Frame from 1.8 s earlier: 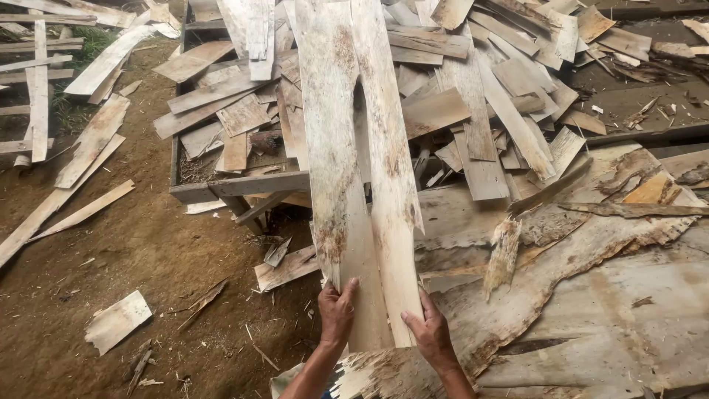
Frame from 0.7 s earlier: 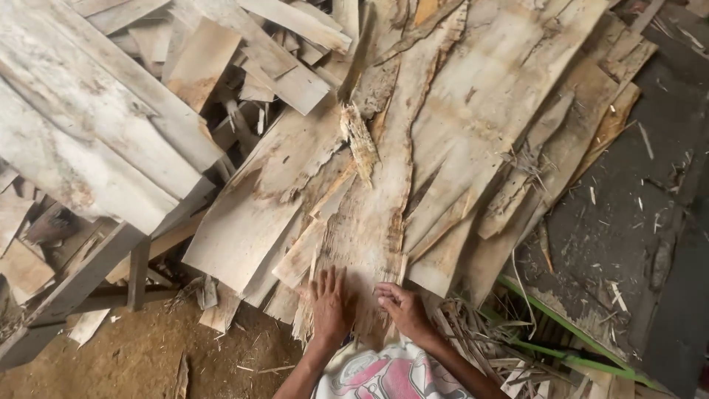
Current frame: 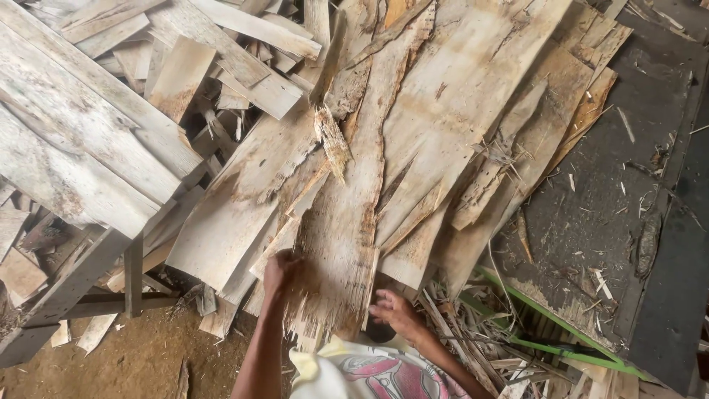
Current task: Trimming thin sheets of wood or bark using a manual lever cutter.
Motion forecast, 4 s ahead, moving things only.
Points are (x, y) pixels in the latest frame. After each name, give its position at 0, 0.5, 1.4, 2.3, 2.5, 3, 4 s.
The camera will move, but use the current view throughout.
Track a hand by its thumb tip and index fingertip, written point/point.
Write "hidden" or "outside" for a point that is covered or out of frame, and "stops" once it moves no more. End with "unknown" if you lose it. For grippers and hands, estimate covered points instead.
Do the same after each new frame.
long bottle-shaped veneer sheet with frayed end: (357, 177) (385, 178) (486, 257) (688, 368) outside (500, 234) (379, 189)
left hand: (301, 256)/(297, 252) (347, 261)/(341, 256) (471, 229)/(465, 223) outside outside (620, 216)/(601, 172) (444, 227)/(442, 208)
right hand: (372, 308)/(377, 292) (397, 270)/(412, 259) outside/(591, 398) outside outside (565, 384)/(564, 368) (630, 272)/(667, 261)

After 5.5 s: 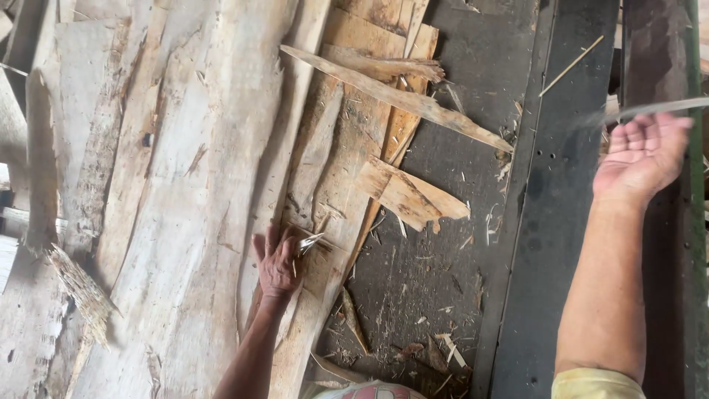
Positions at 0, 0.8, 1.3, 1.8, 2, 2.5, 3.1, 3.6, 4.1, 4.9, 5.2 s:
short tapered stained veneer piece: (308, 188) (308, 188) (308, 188) (308, 188) (308, 188) (308, 188) (308, 188) (320, 212) (360, 218) (401, 239) (401, 251)
long narrow brown bark strip: (399, 100) (376, 86) (411, 131) hidden hidden hidden hidden hidden hidden hidden hidden
small orange-tan veneer scrap: (412, 196) (412, 196) (412, 196) (412, 196) (413, 297) (420, 295) hidden hidden hidden hidden hidden
left hand: (302, 251)/(294, 237) (321, 237)/(320, 217) (320, 224)/(321, 208) (345, 250)/(353, 236) (404, 288)/(398, 266) (408, 285)/(405, 284) outside/(587, 342) (284, 329)/(278, 309) (331, 350)/(320, 330) (337, 375)/(330, 375) (341, 391)/(346, 376)
right hand: (622, 120)/(622, 125) (395, 107)/(393, 78) (451, 210)/(450, 203) (607, 247)/(584, 234) (414, 310)/(442, 273) (427, 296)/(458, 267) (585, 285)/(568, 258) (337, 284)/(365, 245) (339, 289)/(375, 272) (472, 275)/(488, 238) (583, 257)/(604, 234)

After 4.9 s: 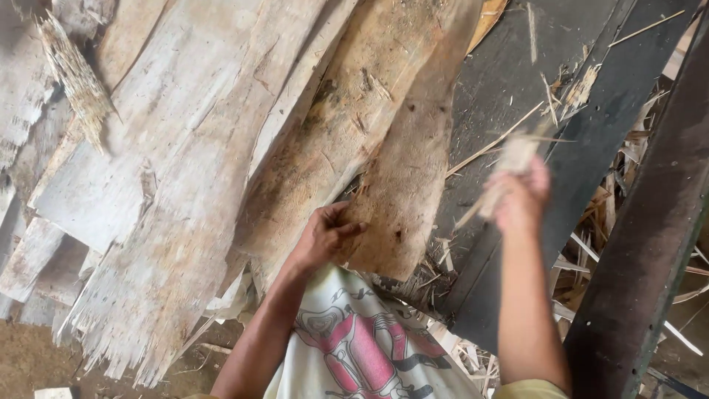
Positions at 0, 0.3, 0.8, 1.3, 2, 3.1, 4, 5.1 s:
short tapered stained veneer piece: (410, 161) (407, 171) (435, 172) (486, 207) (490, 193) (495, 157) (496, 164) (507, 160)
green cutter lever blade with black handle: (654, 222) (654, 222) (654, 222) (654, 222) outside outside outside (678, 271)
left hand: (364, 225)/(356, 225) (365, 239)/(369, 230) (383, 271)/(388, 256) (434, 328)/(434, 312) (494, 342)/(505, 302) (509, 274)/(505, 252) (521, 272)/(533, 261) (520, 264)/(511, 227)
right hand: (504, 177)/(530, 149) (616, 169)/(631, 161) (432, 294)/(428, 287) (477, 355)/(475, 343) outside outside/(542, 397) outside (496, 374)/(514, 367)

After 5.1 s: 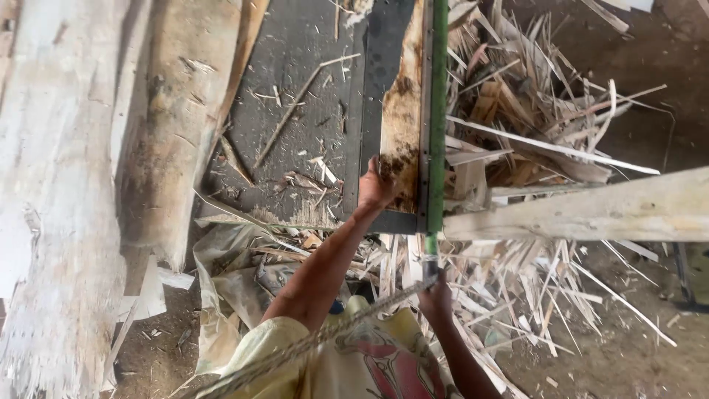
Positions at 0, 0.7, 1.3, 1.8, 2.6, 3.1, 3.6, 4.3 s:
short tapered stained veneer piece: (403, 122) (339, 135) (374, 151) (380, 147) (343, 206) (219, 226) hidden hidden
green cutter lever blade with black handle: (435, 100) (455, 97) (446, 107) (447, 108) (458, 58) hidden hidden hidden
left hand: (392, 176)/(370, 149) (289, 186)/(294, 158) (330, 134)/(345, 131) (334, 130)/(339, 125) (325, 222)/(328, 208) (220, 263)/(222, 249) outside (138, 309)/(80, 292)
right hand: (419, 280)/(433, 267) (448, 297)/(466, 274) (441, 297)/(460, 271) (441, 285)/(450, 261) (465, 283)/(461, 273) unknown

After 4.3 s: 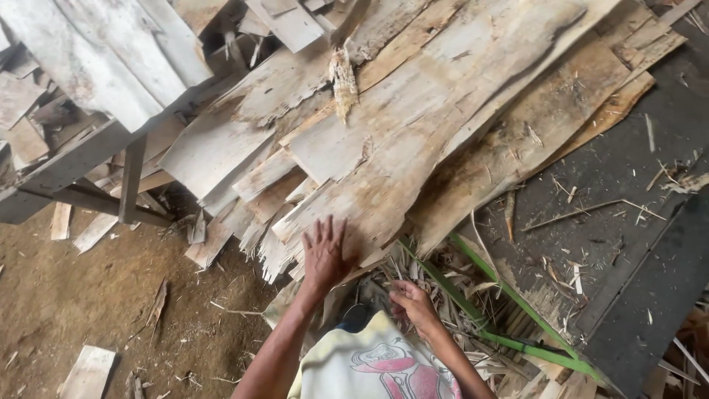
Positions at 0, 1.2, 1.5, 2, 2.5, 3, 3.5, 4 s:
long bottle-shaped veneer sheet with frayed end: (432, 139) (486, 190) (617, 250) outside outside outside outside outside
left hand: (360, 259)/(343, 218) (375, 275)/(370, 274) (455, 312)/(456, 308) (539, 395)/(529, 392) outside/(548, 392) outside (601, 385)/(584, 373) (584, 370)/(572, 358)
right hand: (393, 293)/(391, 286) (446, 258)/(448, 256) (539, 321)/(542, 343) outside outside outside outside outside

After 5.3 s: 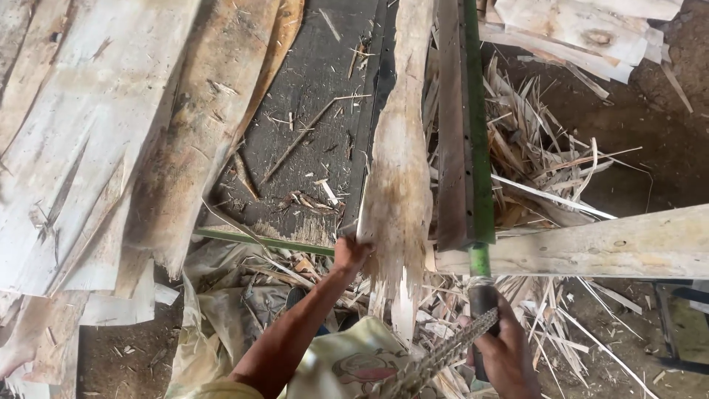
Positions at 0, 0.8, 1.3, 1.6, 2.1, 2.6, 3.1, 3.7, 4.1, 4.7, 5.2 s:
long bottle-shaped veneer sheet with frayed end: (399, 139) (401, 137) (395, 118) (399, 108) (385, 121) (330, 154) (244, 191) (30, 96) (174, 30) (387, 149) (392, 135)
green cutter lever blade with black handle: (468, 111) (440, 137) (453, 119) (464, 103) (469, 104) (454, 118) stops
left hand: (373, 245)/(369, 241) (376, 229)/(372, 230) (364, 221)/(362, 219) (364, 218)/(364, 216) (318, 246)/(317, 235) (217, 279)/(235, 229) outside/(18, 317) outside outside (330, 256)/(314, 241) (354, 256)/(351, 251)
right hand: (461, 314)/(476, 290) (427, 313)/(434, 299) (439, 314)/(449, 296) (449, 321)/(459, 298) (455, 317)/(467, 301) (376, 306)/(391, 280) (288, 166)/(282, 160) (226, 191)/(246, 120) (346, 230)/(359, 218) (377, 260)/(376, 261) (478, 306)/(457, 292)

